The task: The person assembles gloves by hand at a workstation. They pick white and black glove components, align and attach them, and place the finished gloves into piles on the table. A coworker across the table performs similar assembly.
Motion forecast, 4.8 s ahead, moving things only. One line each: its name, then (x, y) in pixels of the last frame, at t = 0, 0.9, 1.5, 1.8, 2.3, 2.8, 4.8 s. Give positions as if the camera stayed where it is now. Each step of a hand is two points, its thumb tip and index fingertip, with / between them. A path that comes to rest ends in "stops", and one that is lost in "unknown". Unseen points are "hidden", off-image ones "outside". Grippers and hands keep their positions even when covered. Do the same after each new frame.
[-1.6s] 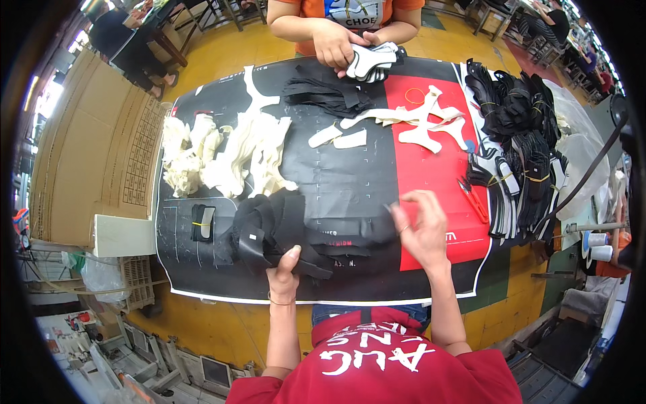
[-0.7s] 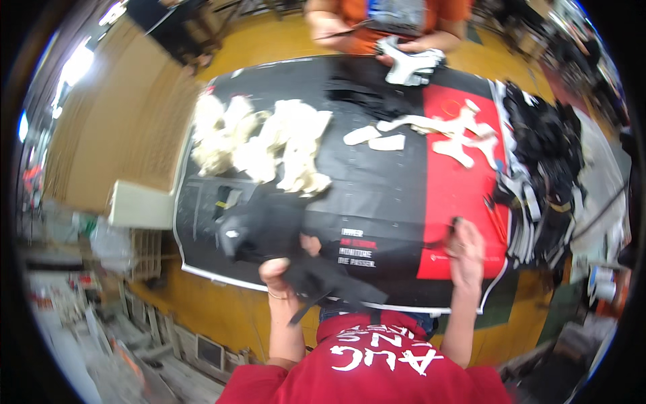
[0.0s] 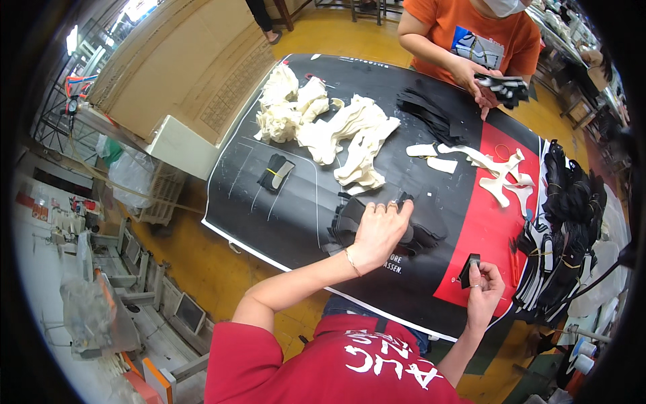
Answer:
stack of large black fabric pieces: (389, 224) (404, 219) stops
single long black fabric piece: (469, 271) (447, 261) (454, 255) (453, 255) (449, 257) (456, 257) (483, 204)
small black and grey bundle with yellow band: (276, 173) (276, 173) (406, 155) (537, 168) (528, 157) (535, 161) (354, 75)
left hand: (391, 229)/(403, 202) (310, 177)/(288, 151) (397, 160)/(394, 145) (545, 179)/(536, 166) (534, 158)/(527, 156) (535, 181)/(544, 155) (395, 253)/(398, 218)
right hand: (473, 266)/(474, 268) (434, 264)/(440, 264) (441, 255)/(448, 258) (441, 254)/(447, 259) (438, 256)/(444, 260) (445, 256)/(451, 259) (487, 216)/(490, 204)

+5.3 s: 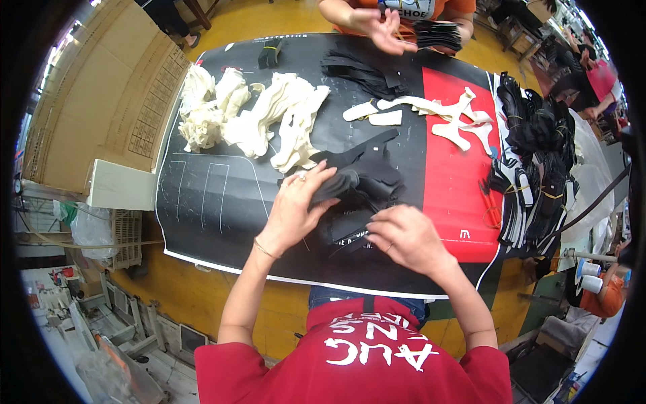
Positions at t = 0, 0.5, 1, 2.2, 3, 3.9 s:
stack of large black fabric pieces: (368, 184) (368, 184) (368, 184) (368, 184) (341, 191) (330, 195)
single long black fabric piece: (355, 151) (355, 151) (355, 151) (355, 151) (355, 151) (372, 144)
stack of small black fabric pieces: (335, 185) (318, 171) (321, 176) (431, 244) (459, 188) (459, 188)
left hand: (331, 203)/(332, 171) (320, 182)/(312, 166) (324, 184)/(315, 166) (419, 246)/(430, 201) (335, 229)/(334, 226) (369, 227)/(381, 142)
right hand: (374, 235)/(374, 222) (360, 235)/(344, 218) (363, 219)/(349, 198) (441, 261)/(438, 244) (431, 251)/(440, 231) (418, 240)/(426, 220)

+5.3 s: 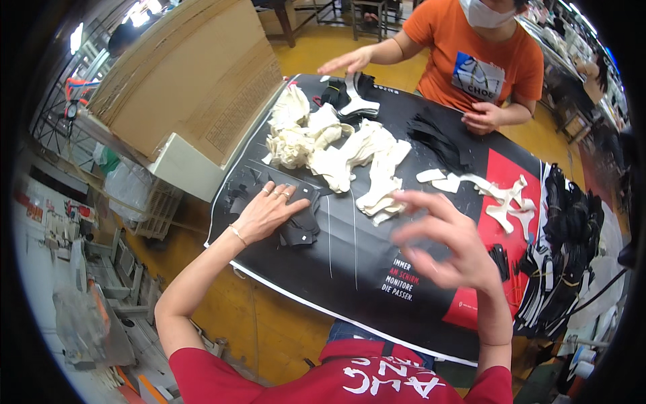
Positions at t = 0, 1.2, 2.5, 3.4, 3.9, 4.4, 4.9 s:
stack of small cream fabric pieces: (323, 123) (323, 123) (323, 125) (381, 249) (416, 246) (414, 246) (407, 254)
left hand: (281, 210)/(306, 197) (283, 107)/(264, 91) (314, 139)/(312, 94) (353, 254)/(345, 203) (406, 266)/(393, 237) (410, 268)/(408, 238) (388, 265)/(403, 233)
right hand: (414, 258)/(404, 241) (505, 300)/(515, 306) (430, 269)/(425, 265) (412, 293)/(430, 266) (423, 271)/(430, 262) (424, 267)/(431, 244) (425, 260)/(425, 244)

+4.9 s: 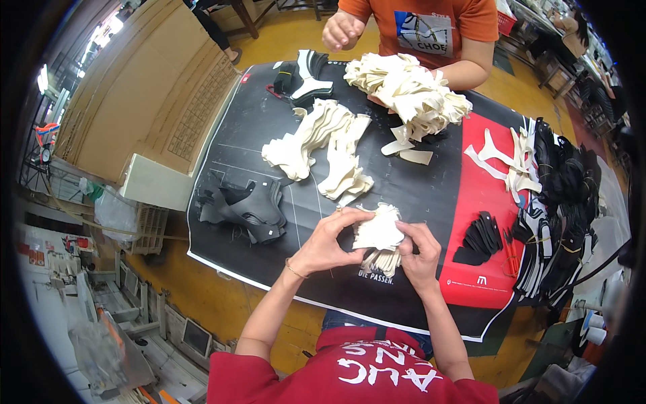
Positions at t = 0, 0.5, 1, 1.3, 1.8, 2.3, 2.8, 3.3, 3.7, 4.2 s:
stack of small cream fabric pieces: (380, 236) (383, 235) (314, 197) (308, 200) (310, 203) (310, 203) (310, 203) (328, 206) (330, 208) (315, 220)
small bunch of cream fabric strips: hidden hidden hidden hidden (285, 224) (377, 251) (405, 243) (415, 230) stops
left hand: (363, 249)/(373, 214) (367, 247)/(375, 221) (310, 218)/(303, 192) (300, 217)/(285, 194) (288, 232)/(279, 228) (380, 259)/(376, 248) (354, 230)/(289, 186) (350, 231)/(296, 182) (357, 258)/(291, 195) (333, 248)/(304, 200)
right hand: (404, 238)/(399, 222) (380, 274)/(400, 224) (313, 233)/(324, 182) (309, 241)/(323, 183) (323, 249)/(341, 194) (383, 266)/(388, 242) (412, 247)/(415, 239) (359, 216)/(369, 198) (344, 211)/(355, 199) (319, 233)/(331, 225)

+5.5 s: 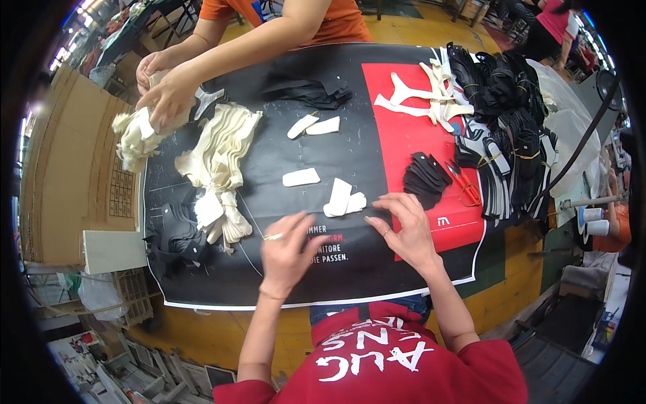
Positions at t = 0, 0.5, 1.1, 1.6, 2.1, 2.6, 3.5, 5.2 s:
small bunch of cream fabric strips: (344, 200) (282, 199) (273, 207) stops
cream fabric strip: hidden hidden (356, 225) (345, 220) (308, 215) (362, 255) (359, 234) (340, 237)
left hand: (315, 238)/(301, 218) (283, 218)/(281, 203) (359, 250)/(353, 233) (324, 229)/(321, 224) (311, 230)/(306, 215) (363, 271)/(366, 256) (353, 261)/(356, 248) (312, 242)/(320, 235)
right hand: (371, 219)/(377, 203) (307, 223)/(309, 208) (357, 232)/(352, 219) (396, 229)/(403, 206) (359, 245)/(357, 227) (367, 260)/(364, 242) (366, 265)/(368, 246) (377, 227)/(381, 232)

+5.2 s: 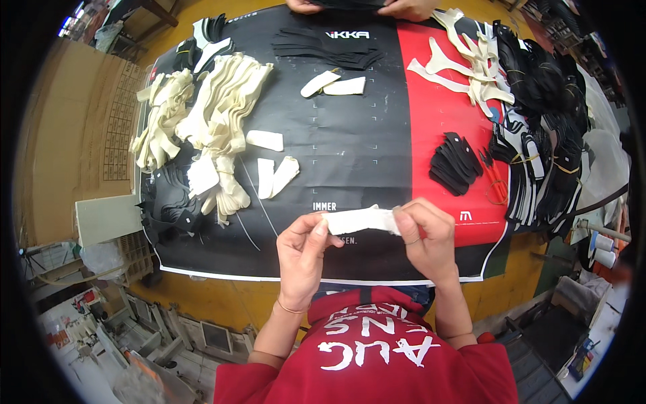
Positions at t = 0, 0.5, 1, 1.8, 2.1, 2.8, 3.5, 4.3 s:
cream fabric strip: (351, 220) (315, 208) (356, 207) (353, 216) (351, 219) (358, 237) (356, 223) (403, 236)
cream fabric strip: (384, 219) (375, 152) stops
left hand: (318, 223)/(328, 215) (295, 223)/(300, 212) (340, 235)/(340, 224) (342, 246)/(344, 234) (345, 243)/(348, 232) (349, 247)/(354, 235) (350, 246)/(350, 236) (309, 234)/(286, 201)
right hand: (395, 216)/(399, 220) (383, 156)/(395, 146) (352, 247)/(352, 234) (357, 254)/(358, 245) (363, 252)/(364, 245) (363, 244)/(366, 244) (353, 247)/(364, 240) (409, 242)/(407, 243)

